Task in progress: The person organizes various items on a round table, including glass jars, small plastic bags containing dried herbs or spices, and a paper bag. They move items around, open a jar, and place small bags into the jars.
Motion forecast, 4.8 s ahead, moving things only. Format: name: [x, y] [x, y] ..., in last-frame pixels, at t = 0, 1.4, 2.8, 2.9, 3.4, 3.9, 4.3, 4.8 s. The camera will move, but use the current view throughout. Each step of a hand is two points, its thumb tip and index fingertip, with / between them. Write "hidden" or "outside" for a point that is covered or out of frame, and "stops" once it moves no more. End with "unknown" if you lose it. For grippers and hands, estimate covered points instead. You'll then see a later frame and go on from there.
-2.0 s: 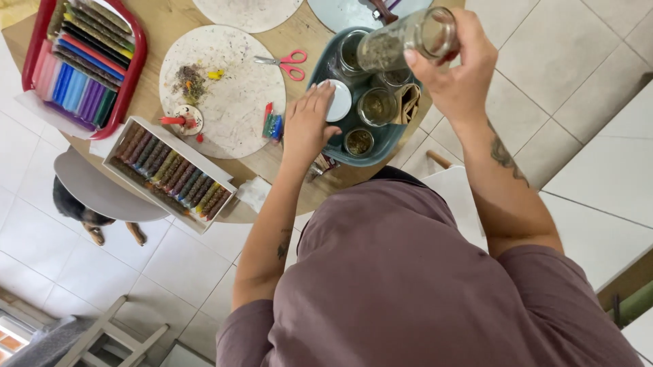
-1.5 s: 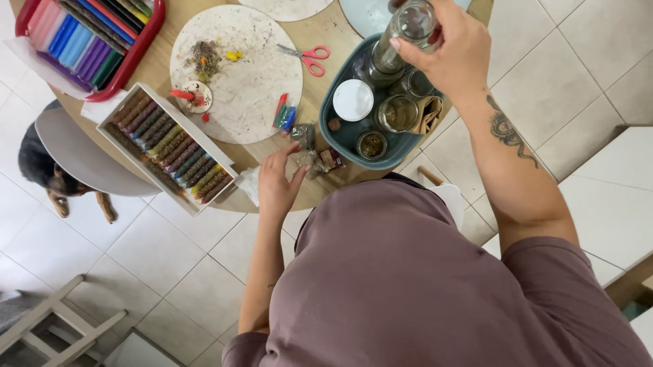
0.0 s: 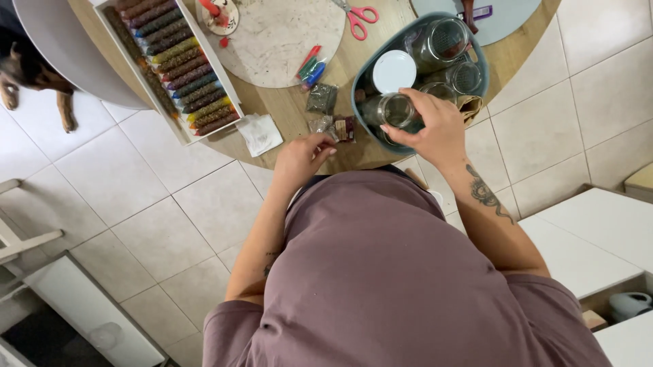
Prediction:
tall glass bottle with green herbs: [388, 110] [555, 163] [383, 111] [382, 115] [382, 113] [385, 113] [379, 107] [380, 109]
small round cork: [359, 96] hidden [352, 116] [354, 116] [347, 112] hidden hidden hidden
left hand: [332, 153]/[332, 146] [373, 113]/[364, 102] [359, 116]/[355, 113] [360, 115]/[356, 111] [356, 115]/[355, 112] [382, 131]/[389, 98] [376, 125]/[380, 92] [375, 127]/[379, 95]
right hand: [383, 127]/[400, 93] [559, 176]/[599, 161] [385, 130]/[388, 95] [388, 134]/[389, 101] [388, 135]/[395, 106] [406, 134]/[419, 123] [410, 130]/[414, 119] [419, 126]/[418, 113]

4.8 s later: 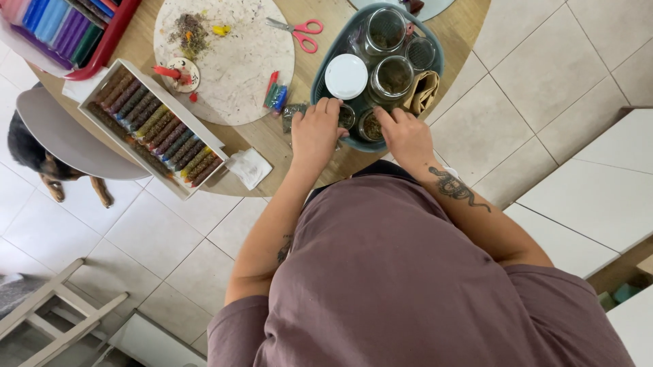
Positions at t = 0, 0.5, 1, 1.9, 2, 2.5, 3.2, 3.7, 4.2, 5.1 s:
small glass jar with yellowish herbs: [371, 125] [372, 122] [379, 127] [383, 120] [386, 123] [375, 124] [378, 119] stops
small round cork: hidden hidden hidden [333, 123] [338, 127] [314, 103] [323, 104] [329, 104] stops
small bags of beige herbs and purple petals: [307, 149] [307, 149] [307, 149] [307, 149] [307, 149] [307, 149] [307, 149] [307, 149] [308, 153] [326, 184]
left hand: [344, 135]/[335, 106] [343, 133]/[338, 103] [350, 137]/[344, 105] [340, 132]/[336, 108] [342, 136]/[338, 109] [319, 109]/[310, 95] [329, 120]/[324, 104] [290, 142]/[284, 127] [316, 167]/[305, 143] [335, 192]/[321, 153]
right hand: [383, 123]/[377, 111] [380, 140]/[374, 136] [379, 152]/[382, 136] [390, 137]/[390, 132] [391, 138]/[392, 130] [379, 133]/[375, 127] [355, 142]/[348, 131] [377, 144]/[371, 140] [319, 150]/[331, 139] [326, 177]/[334, 156]

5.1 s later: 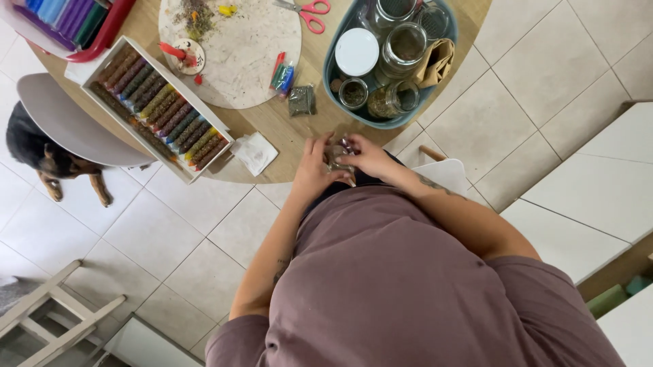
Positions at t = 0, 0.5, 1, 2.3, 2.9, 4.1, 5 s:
small glass jar with yellowish herbs: [393, 100] [393, 100] [393, 100] [394, 104] [337, 165] [343, 183] [338, 199]
small bags of beige herbs and purple petals: [341, 152] [523, 58] [517, 2] [469, 33] [385, 120] [378, 114] [384, 111]
left hand: [344, 173]/[331, 132] [398, 135]/[410, 103] [395, 124]/[385, 109] [408, 112]/[393, 80] [352, 168]/[324, 150] [356, 185]/[330, 169] [349, 202]/[323, 191]
right hand: [336, 159]/[343, 139] [517, 73]/[530, 45] [510, 26]/outside [462, 55]/[474, 9] [396, 108]/[388, 108] [393, 113]/[394, 114] [321, 108]/[315, 122]

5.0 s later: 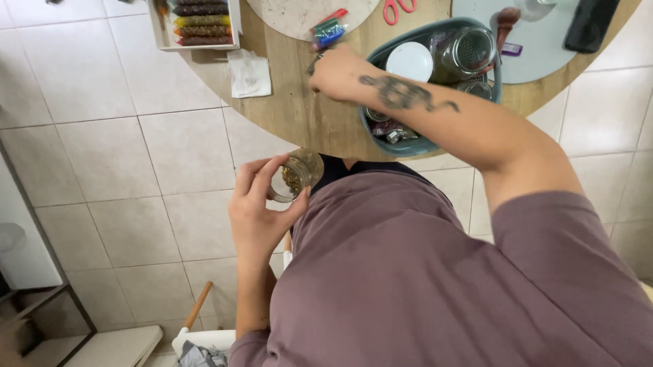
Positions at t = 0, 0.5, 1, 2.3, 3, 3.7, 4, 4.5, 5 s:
small glass jar with yellowish herbs: [294, 175] [270, 182] [303, 156] [398, 130] [398, 133] [398, 133] [397, 130] hidden hidden
small bag of dark green herbs: [314, 67] [353, 95] [394, 124] hidden hidden hidden hidden hidden hidden
bag of red, green and blue wax sticks: [329, 31] [329, 31] [329, 31] [329, 31] [329, 31] [336, 16] [344, 10] [381, 67] [380, 71]
left hand: [303, 186]/[288, 158] [279, 189]/[257, 164] [316, 167]/[301, 132] [401, 151]/[410, 118] [393, 113]/[388, 72] [341, 30]/[329, 8] [363, 22]/[352, 1] [393, 74]/[388, 53] [385, 79]/[388, 69]
right hand: [338, 83]/[323, 91] [320, 84]/[317, 87] [395, 143]/[393, 141] [438, 127]/[442, 127] [413, 155]/[406, 149] [448, 142]/[447, 135] [404, 110]/[407, 98] [366, 110]/[377, 96] [366, 113]/[389, 86]

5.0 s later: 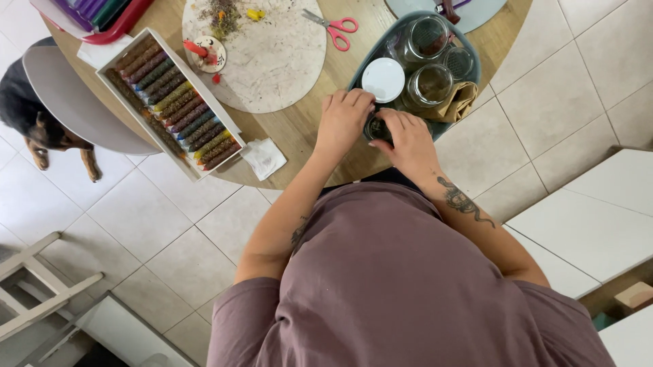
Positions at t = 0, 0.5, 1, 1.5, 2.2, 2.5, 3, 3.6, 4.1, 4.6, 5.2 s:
tall glass bottle with green herbs: [379, 127] [379, 125] [381, 125] [385, 130] [381, 125] [386, 124] [382, 121] [391, 122] [391, 128] stops
left hand: [372, 107]/[370, 98] [360, 126]/[358, 105] [364, 121]/[360, 102] [366, 122]/[361, 112] [361, 124]/[363, 88] [365, 119]/[366, 93] [362, 120]/[370, 97] [363, 111]/[367, 96] [378, 101]/[362, 98] [359, 117]/[363, 108] [362, 115]/[356, 105]
right hand: [373, 141]/[378, 112] [371, 142]/[379, 105] [374, 140]/[376, 105] [378, 142]/[387, 113] [368, 134]/[372, 100] [392, 110]/[395, 81] [386, 152]/[387, 131] [390, 136]/[402, 130] [387, 142]/[399, 134] stops

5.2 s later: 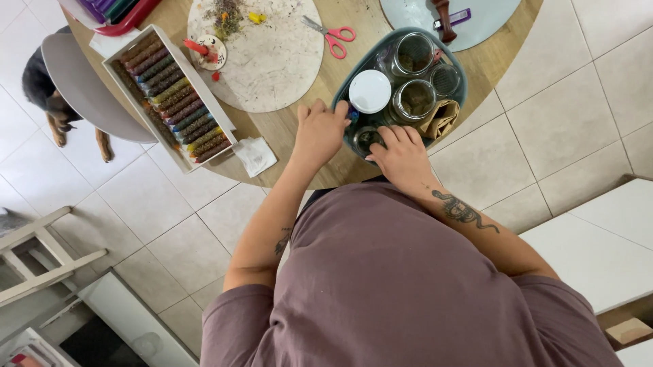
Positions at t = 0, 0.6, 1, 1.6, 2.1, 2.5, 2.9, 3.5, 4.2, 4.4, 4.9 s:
pink-handled scissors: [332, 36] [332, 36] [321, 33] [310, 29] [510, 7] [498, 57] [496, 24] [477, 43] stops
left hand: [345, 125]/[340, 116] [341, 121]/[336, 119] [296, 158]/[292, 157] [279, 193]/[280, 189] [309, 167]/[307, 169] [322, 174]/[319, 174] [324, 181]/[324, 180] [320, 181]/[319, 179] [313, 187]/[312, 196] [299, 177]/[296, 188] [218, 194]/[219, 187]
right hand: [366, 155]/[376, 150] [362, 151]/[369, 141] [335, 47]/[335, 24] [320, 37]/[333, 37] outside [510, 63]/[508, 61] [445, 32]/[465, 24] outside outside [345, 32]/[339, 33] [211, 75]/[199, 58]

